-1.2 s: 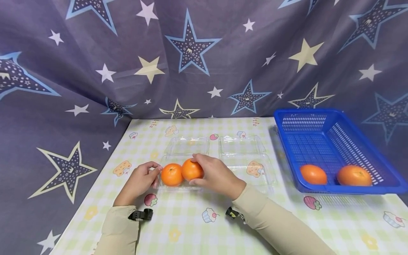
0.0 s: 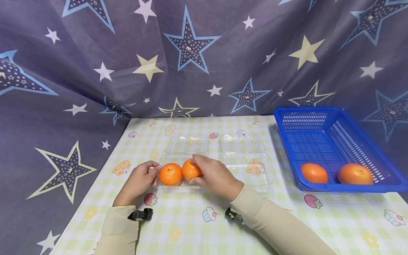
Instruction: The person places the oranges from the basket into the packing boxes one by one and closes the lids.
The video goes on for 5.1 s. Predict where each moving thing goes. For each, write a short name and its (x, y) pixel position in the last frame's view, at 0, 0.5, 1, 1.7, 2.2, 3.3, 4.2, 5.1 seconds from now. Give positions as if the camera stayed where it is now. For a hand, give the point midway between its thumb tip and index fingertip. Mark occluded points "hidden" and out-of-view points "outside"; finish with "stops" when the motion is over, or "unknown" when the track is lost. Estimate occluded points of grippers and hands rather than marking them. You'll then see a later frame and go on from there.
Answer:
left hand: (158, 168) (158, 168) (158, 168) (155, 163) (157, 150) (159, 147) (155, 141) (145, 150)
right hand: (185, 171) (186, 172) (186, 175) (190, 164) (196, 149) (197, 144) (200, 140) (202, 152)

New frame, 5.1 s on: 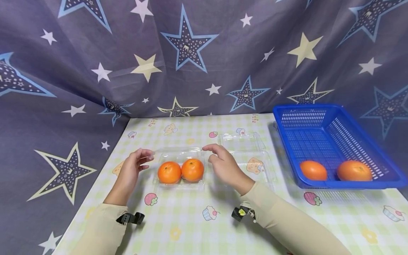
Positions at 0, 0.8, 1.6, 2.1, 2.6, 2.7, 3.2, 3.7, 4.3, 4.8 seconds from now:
left hand: (144, 150) (147, 167) (148, 166) (153, 172) (154, 173) (154, 174) (153, 178) (152, 182) stops
right hand: (201, 152) (198, 162) (192, 174) (194, 174) (198, 174) (197, 175) (195, 185) stops

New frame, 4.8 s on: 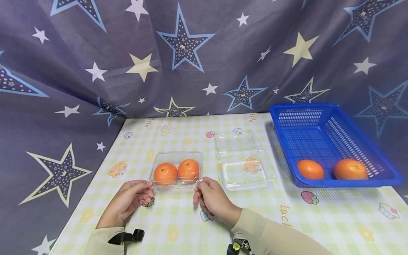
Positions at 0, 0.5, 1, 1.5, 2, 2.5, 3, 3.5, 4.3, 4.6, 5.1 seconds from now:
left hand: (149, 185) (149, 185) (148, 185) (148, 185) (148, 185) (148, 185) (149, 185) (141, 173) (170, 155) (185, 156) (205, 160)
right hand: (192, 186) (192, 186) (191, 186) (191, 185) (191, 185) (190, 185) (190, 185) (195, 189) (215, 172) (228, 163) (249, 158)

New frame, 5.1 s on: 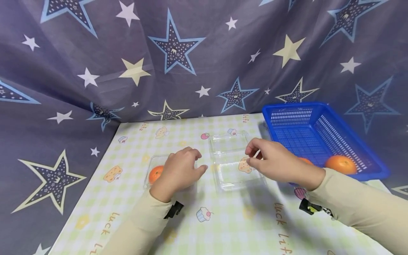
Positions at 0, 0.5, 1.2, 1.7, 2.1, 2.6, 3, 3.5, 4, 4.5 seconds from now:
orange: (305, 162) (305, 162) (305, 162) (299, 165) (299, 164) (299, 162) (301, 160) (302, 153) (298, 149) (291, 144)
left hand: (199, 161) (208, 168) (212, 174) (209, 175) (209, 176) (209, 176) (209, 176) (209, 177) (210, 173) (209, 171)
right hand: (241, 157) (260, 146) (279, 151) (287, 162) (287, 165) (287, 164) (287, 160) (289, 153) (286, 148) (279, 142)

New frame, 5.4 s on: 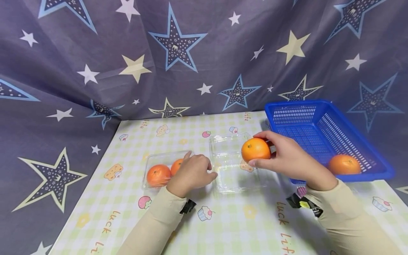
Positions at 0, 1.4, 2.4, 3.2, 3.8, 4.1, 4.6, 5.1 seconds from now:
orange: (256, 152) (232, 168) (230, 172) (228, 176) stops
right hand: (245, 150) (226, 166) (224, 169) (223, 173) (223, 172) (223, 171) (224, 170) (227, 167)

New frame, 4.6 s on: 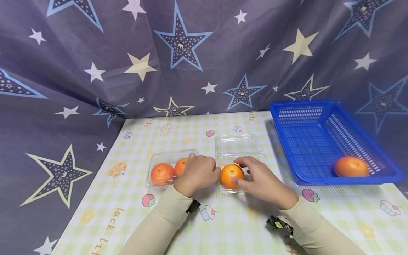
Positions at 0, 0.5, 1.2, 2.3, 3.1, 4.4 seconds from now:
right hand: (228, 170) (231, 167) (238, 161) (263, 153) (281, 149) (309, 156)

